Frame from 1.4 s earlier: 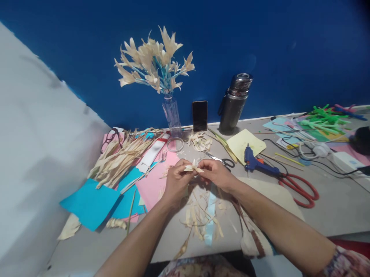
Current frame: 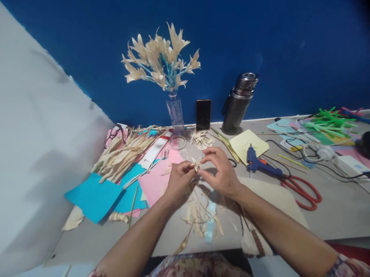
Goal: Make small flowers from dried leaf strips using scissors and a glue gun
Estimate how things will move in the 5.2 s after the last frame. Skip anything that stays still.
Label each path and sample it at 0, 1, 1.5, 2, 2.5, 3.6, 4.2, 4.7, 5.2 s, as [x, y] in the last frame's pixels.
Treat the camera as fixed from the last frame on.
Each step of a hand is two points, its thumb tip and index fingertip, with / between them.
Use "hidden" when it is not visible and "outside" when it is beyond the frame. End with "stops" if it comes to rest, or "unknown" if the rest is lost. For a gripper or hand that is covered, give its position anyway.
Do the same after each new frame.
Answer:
small dried leaf flower: [196, 165] [197, 164] [197, 164] [196, 167] [196, 165] [198, 164] [212, 161] [218, 158] [233, 147]
blue glue gun: [259, 163] [259, 163] [259, 163] [259, 163] [259, 163] [259, 163] [259, 163] [261, 160] [265, 156]
left hand: [201, 170]/[199, 173] [204, 170]/[199, 175] [198, 168]/[199, 175] [193, 168]/[199, 172] [196, 165]/[195, 173] [206, 167]/[203, 172] [221, 165]/[215, 169] [225, 162]/[219, 166] [241, 147]/[233, 152]
right hand: [202, 168]/[202, 164] [206, 165]/[201, 166] [205, 166]/[201, 166] [208, 159]/[206, 160] [202, 168]/[200, 167] [230, 165]/[229, 168] [255, 161]/[250, 161] [263, 168]/[261, 161] [266, 166]/[262, 159]

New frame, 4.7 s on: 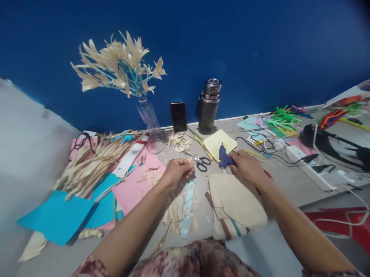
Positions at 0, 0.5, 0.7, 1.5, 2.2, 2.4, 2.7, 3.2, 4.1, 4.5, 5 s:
small dried leaf flower: [191, 161] [203, 150] [211, 146] [212, 152] [211, 152] [211, 152] [211, 152] [211, 152] [210, 151] [211, 151] [206, 153]
blue glue gun: [227, 159] [230, 155] [229, 156] [230, 155] [232, 153] [232, 154] [232, 154] [230, 154] [229, 154] [231, 154] [230, 156]
left hand: [197, 164]/[193, 168] [209, 149]/[203, 154] [217, 146]/[212, 150] [214, 151]/[213, 154] [213, 152]/[213, 154] [213, 152]/[213, 154] [213, 152]/[213, 154] [212, 152]/[213, 155] [213, 152]/[212, 154] [212, 152]/[212, 154] [208, 153]/[208, 156]

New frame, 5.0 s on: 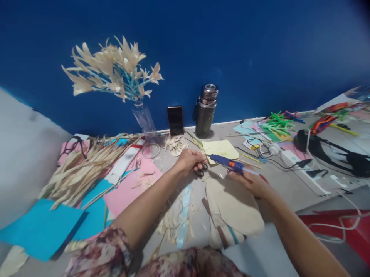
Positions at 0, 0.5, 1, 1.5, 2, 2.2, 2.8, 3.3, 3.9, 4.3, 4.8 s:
small dried leaf flower: [203, 157] [160, 178] [177, 177] [184, 177] [185, 176] [185, 176] [186, 177] [185, 177] [185, 177] [185, 177] [175, 171]
blue glue gun: [227, 162] [216, 188] [211, 184] [208, 182] [208, 181] [208, 180] [207, 180] [208, 179] [208, 179] [208, 179] [223, 164]
left hand: [205, 157]/[205, 160] [167, 182]/[163, 186] [182, 179]/[180, 183] [188, 179]/[186, 183] [189, 179]/[186, 183] [190, 180]/[186, 183] [191, 180]/[187, 183] [192, 179]/[187, 182] [189, 180]/[187, 183] [190, 180]/[187, 183] [182, 175]/[179, 178]
right hand: [229, 171]/[231, 177] [220, 198]/[219, 194] [216, 195]/[213, 191] [213, 191]/[213, 194] [212, 191]/[212, 193] [212, 190]/[212, 192] [211, 189]/[212, 192] [211, 189]/[212, 191] [210, 188]/[211, 190] [211, 188]/[211, 189] [223, 172]/[225, 170]

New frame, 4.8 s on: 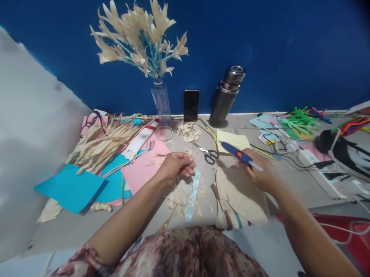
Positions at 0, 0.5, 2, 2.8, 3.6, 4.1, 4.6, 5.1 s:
small dried leaf flower: [188, 155] [166, 155] [187, 156] [186, 157] [179, 154] [182, 153] [185, 153] [189, 160]
left hand: [195, 160]/[192, 162] [172, 160]/[169, 164] [193, 157]/[188, 161] [189, 161]/[185, 161] [183, 155]/[179, 157] [188, 158]/[186, 160] [191, 160]/[188, 163] [194, 164]/[191, 166]
right hand: [237, 162]/[238, 160] [244, 154]/[245, 146] [204, 158]/[202, 155] [193, 156]/[191, 155] [195, 162]/[191, 161] [207, 163]/[209, 163] [206, 170]/[209, 168] [203, 160]/[200, 162]

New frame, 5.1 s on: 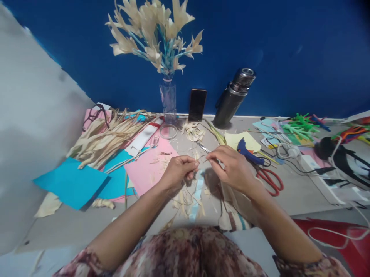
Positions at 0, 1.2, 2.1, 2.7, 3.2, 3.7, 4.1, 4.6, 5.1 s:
left hand: [202, 164]/[198, 165] [199, 165]/[199, 169] [197, 162]/[196, 167] [194, 162]/[196, 165] [201, 167]/[197, 170] [202, 164]/[198, 164] [204, 164]/[196, 169] [202, 168]/[200, 171] [203, 169]/[201, 172]
right hand: [212, 160]/[208, 162] [204, 160]/[205, 162] [197, 165]/[196, 161] [197, 167]/[197, 167] [200, 167]/[198, 168] [199, 164]/[200, 168] [197, 166]/[202, 168] [198, 174]/[201, 172] [201, 176]/[202, 173]

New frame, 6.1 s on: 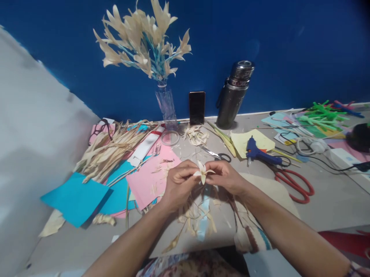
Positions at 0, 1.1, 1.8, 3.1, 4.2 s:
small dried leaf flower: [202, 172] [201, 169] [209, 178] [201, 169] [200, 167]
left hand: [206, 175]/[208, 174] [203, 174]/[205, 173] [212, 181]/[213, 188] [203, 173]/[203, 175] [207, 176]/[203, 167]
right hand: [203, 181]/[205, 178] [200, 181]/[204, 175] [214, 173]/[210, 179] [208, 164]/[208, 167] [202, 171]/[203, 171]

